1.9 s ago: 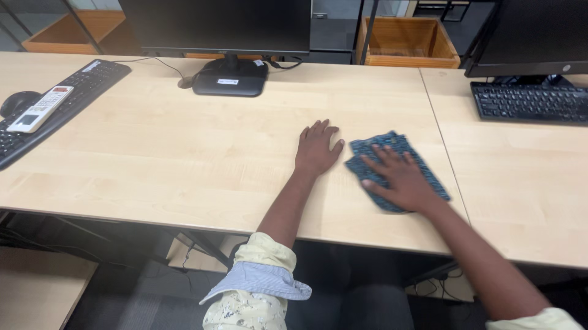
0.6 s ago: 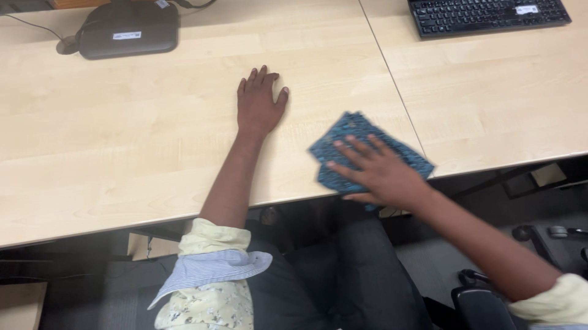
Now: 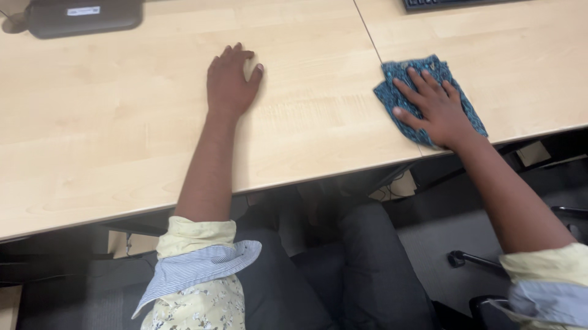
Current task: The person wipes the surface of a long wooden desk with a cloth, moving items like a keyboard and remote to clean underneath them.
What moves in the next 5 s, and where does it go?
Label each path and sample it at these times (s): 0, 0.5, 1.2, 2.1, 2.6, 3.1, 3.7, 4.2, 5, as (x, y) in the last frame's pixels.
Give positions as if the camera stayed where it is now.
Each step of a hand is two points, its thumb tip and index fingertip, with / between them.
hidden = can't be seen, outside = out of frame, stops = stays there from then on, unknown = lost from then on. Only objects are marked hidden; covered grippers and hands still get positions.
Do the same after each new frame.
blue patterned cloth: (429, 103) (425, 76) (438, 66) (452, 85) (429, 57) (400, 46) (386, 21) (386, 20) outside
left hand: (259, 68)/(251, 56) (254, 61)/(245, 49) (394, 68)/(377, 43) (407, 78)/(383, 47) (415, 75)/(382, 46) (421, 84)/(388, 46) (427, 77)/(393, 44) (415, 21)/outside outside
right hand: (396, 115)/(397, 82) (388, 78)/(398, 50) (401, 77)/(406, 46) (418, 98)/(425, 64) (401, 71)/(403, 38) (379, 61)/(376, 32) (360, 25)/(362, 0) (438, 0)/outside (441, 1)/(431, 0)

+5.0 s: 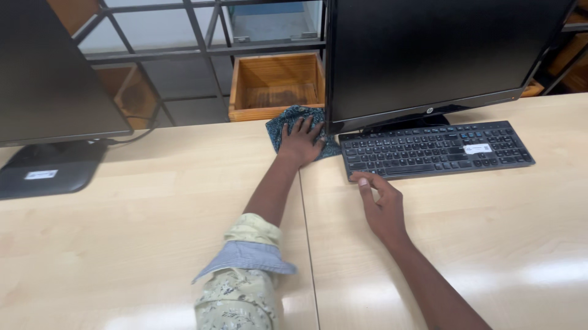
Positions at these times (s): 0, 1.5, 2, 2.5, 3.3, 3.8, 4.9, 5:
blue patterned cloth: (301, 134) (265, 145) (225, 142) (255, 174) (276, 228) (271, 256) (265, 268) (275, 250)
left hand: (323, 139)/(321, 121) (294, 147)/(279, 129) (251, 139)/(238, 123) (282, 184)/(271, 157) (304, 253)/(299, 214) (303, 282)/(294, 237) (213, 198)/(226, 186) (209, 199)/(224, 187)
right hand: (361, 180)/(355, 174) (357, 181)/(350, 179) (358, 180)/(352, 178) (359, 179)/(352, 178) (355, 179)/(348, 177) (344, 181)/(339, 179) (254, 319)/(254, 270) (259, 286)/(273, 250)

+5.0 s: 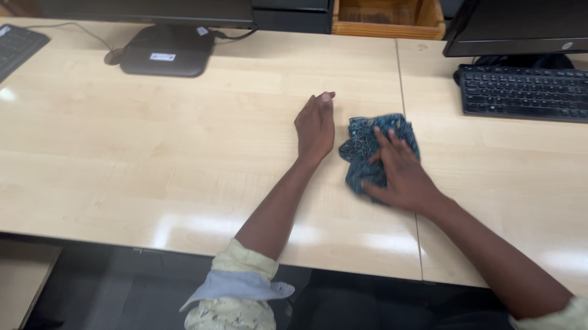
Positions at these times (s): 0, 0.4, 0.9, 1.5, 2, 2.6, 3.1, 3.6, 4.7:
blue patterned cloth: (379, 157) (360, 203) (388, 241) (471, 251) (459, 190) (445, 167) (405, 135) (377, 114) (346, 63)
left hand: (327, 98)/(332, 94) (324, 97)/(336, 101) (332, 107)/(334, 107) (354, 119)/(350, 112) (385, 141)/(378, 127) (404, 122)/(393, 105) (385, 94)/(377, 80) (398, 101)/(393, 86) (368, 81)/(354, 54)
right hand: (361, 184)/(374, 158) (340, 242)/(326, 202) (390, 281)/(360, 252) (458, 287)/(443, 250) (423, 216)/(426, 179) (407, 190)/(411, 154) (372, 158)/(377, 127) (365, 131)/(369, 97) (428, 82)/(424, 79)

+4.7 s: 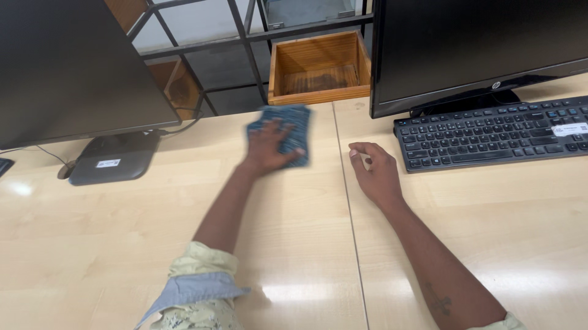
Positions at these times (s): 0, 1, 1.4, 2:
blue patterned cloth: (279, 137) (366, 119) (345, 128) (239, 127)
left hand: (303, 152)/(288, 124) (389, 128)/(382, 107) (364, 150)/(357, 122) (268, 131)/(244, 114)
right hand: (352, 150)/(351, 146) (369, 146)/(366, 144) (365, 147)/(361, 148) (364, 147)/(358, 151)

